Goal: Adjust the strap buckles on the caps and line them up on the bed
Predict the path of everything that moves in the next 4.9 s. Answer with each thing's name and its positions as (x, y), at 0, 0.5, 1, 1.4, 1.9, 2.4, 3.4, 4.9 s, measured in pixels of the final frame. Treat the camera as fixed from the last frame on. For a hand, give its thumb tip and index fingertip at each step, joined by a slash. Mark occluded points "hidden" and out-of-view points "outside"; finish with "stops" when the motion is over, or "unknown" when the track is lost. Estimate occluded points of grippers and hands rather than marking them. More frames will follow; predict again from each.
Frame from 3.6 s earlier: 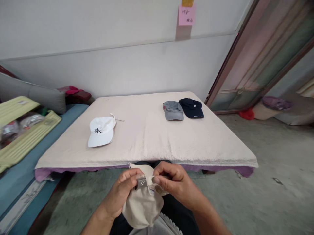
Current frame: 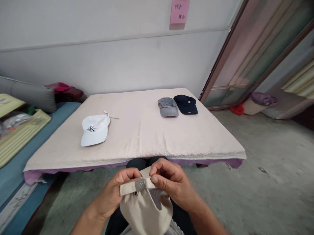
beige cap with silver buckle: (146, 206) (144, 211) (144, 214) (145, 216) (145, 216) (144, 215) (145, 218) (134, 213)
left hand: (142, 182)/(141, 185) (136, 179)/(132, 187) (135, 181)/(134, 187) (136, 181)/(139, 187) (136, 188)/(143, 185) (136, 181)/(142, 182) (141, 186)/(147, 189) (133, 186)/(137, 186)
right hand: (152, 178)/(154, 180) (146, 185)/(149, 181) (146, 184)/(150, 182) (144, 188)/(147, 185) (145, 188)/(146, 184) (143, 193)/(144, 183) (143, 192)/(144, 187) (137, 176)/(141, 174)

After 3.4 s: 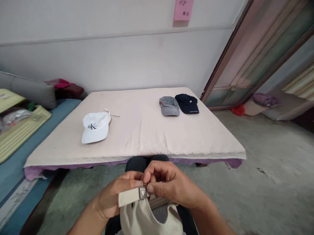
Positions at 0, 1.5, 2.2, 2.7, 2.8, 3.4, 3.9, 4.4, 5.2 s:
beige cap with silver buckle: (150, 215) (141, 209) (115, 168) (141, 141) (146, 122) (152, 106) stops
left hand: (144, 183)/(150, 187) (136, 184)/(139, 184) unknown
right hand: (147, 190)/(147, 185) (141, 174)/(144, 172) (155, 191)/(146, 176) (160, 143)/(157, 142) (160, 127)/(159, 127) (159, 109)/(158, 110) (158, 110)/(158, 110) (155, 121)/(156, 120) (152, 127)/(152, 126)

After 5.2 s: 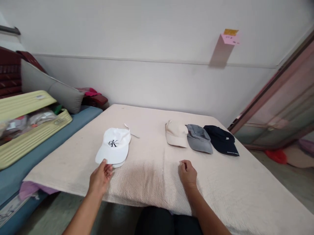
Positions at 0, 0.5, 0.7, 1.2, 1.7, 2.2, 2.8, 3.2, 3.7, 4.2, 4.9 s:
white CK cap: (114, 145) (150, 159) (179, 189) outside outside hidden hidden hidden hidden hidden hidden
left hand: (107, 162)/(107, 163) (140, 190)/(140, 183) (156, 223)/(158, 217) outside outside outside unknown
right hand: (182, 164)/(181, 163) (188, 166)/(178, 169) (219, 188)/(200, 179) outside unknown

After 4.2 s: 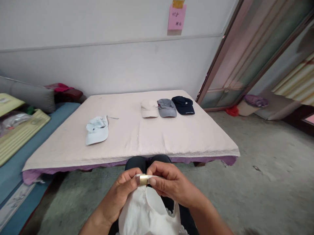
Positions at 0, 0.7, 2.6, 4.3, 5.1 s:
white CK cap: (148, 211) (151, 211) (167, 167) (198, 127) (198, 127)
pale blue cap with brass buckle: (97, 130) (97, 130) (97, 130) (103, 126) (146, 161)
left hand: (140, 178)/(141, 184) (146, 185)/(144, 184) (148, 144)/(153, 142) (103, 142)/(101, 140) (117, 167)/(132, 157)
right hand: (150, 180)/(150, 183) (150, 180)/(147, 175) (197, 170)/(187, 159) (162, 153)/(164, 152) (155, 167)/(152, 159)

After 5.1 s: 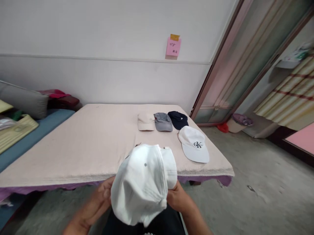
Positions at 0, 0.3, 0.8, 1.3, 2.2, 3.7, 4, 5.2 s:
pale blue cap with brass buckle: (143, 183) (139, 191) (149, 231) outside outside outside stops
left hand: (111, 191)/(127, 178) (123, 186)/(128, 174) (136, 198)/(140, 204) (139, 200)/(140, 208) (135, 201)/(136, 196) (137, 200)/(139, 206) (138, 200)/(140, 205) (141, 203)/(142, 206)
right hand: (153, 192)/(150, 182) (151, 193)/(148, 197) (171, 188)/(171, 185) (182, 216)/(177, 218) (188, 193)/(188, 196) (156, 200)/(159, 207) (155, 205)/(158, 217) (152, 203)/(155, 209)

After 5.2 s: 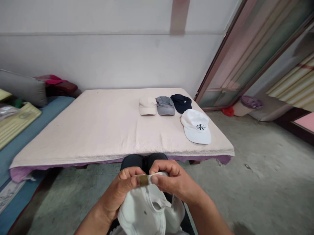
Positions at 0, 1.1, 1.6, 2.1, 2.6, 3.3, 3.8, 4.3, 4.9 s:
left hand: (141, 177)/(143, 180) (137, 172)/(141, 176) (141, 175)/(144, 176) (142, 177)/(143, 177) (145, 176)/(146, 178) (147, 174)/(152, 176) (140, 169)/(140, 176) (142, 172)/(142, 173) (131, 162)/(140, 178)
right hand: (151, 177)/(155, 182) (151, 170)/(155, 177) (152, 171)/(159, 181) (152, 174)/(158, 183) (155, 174)/(158, 182) (152, 166)/(148, 172) (155, 167)/(157, 177) (157, 168)/(152, 167) (156, 173)/(158, 175)

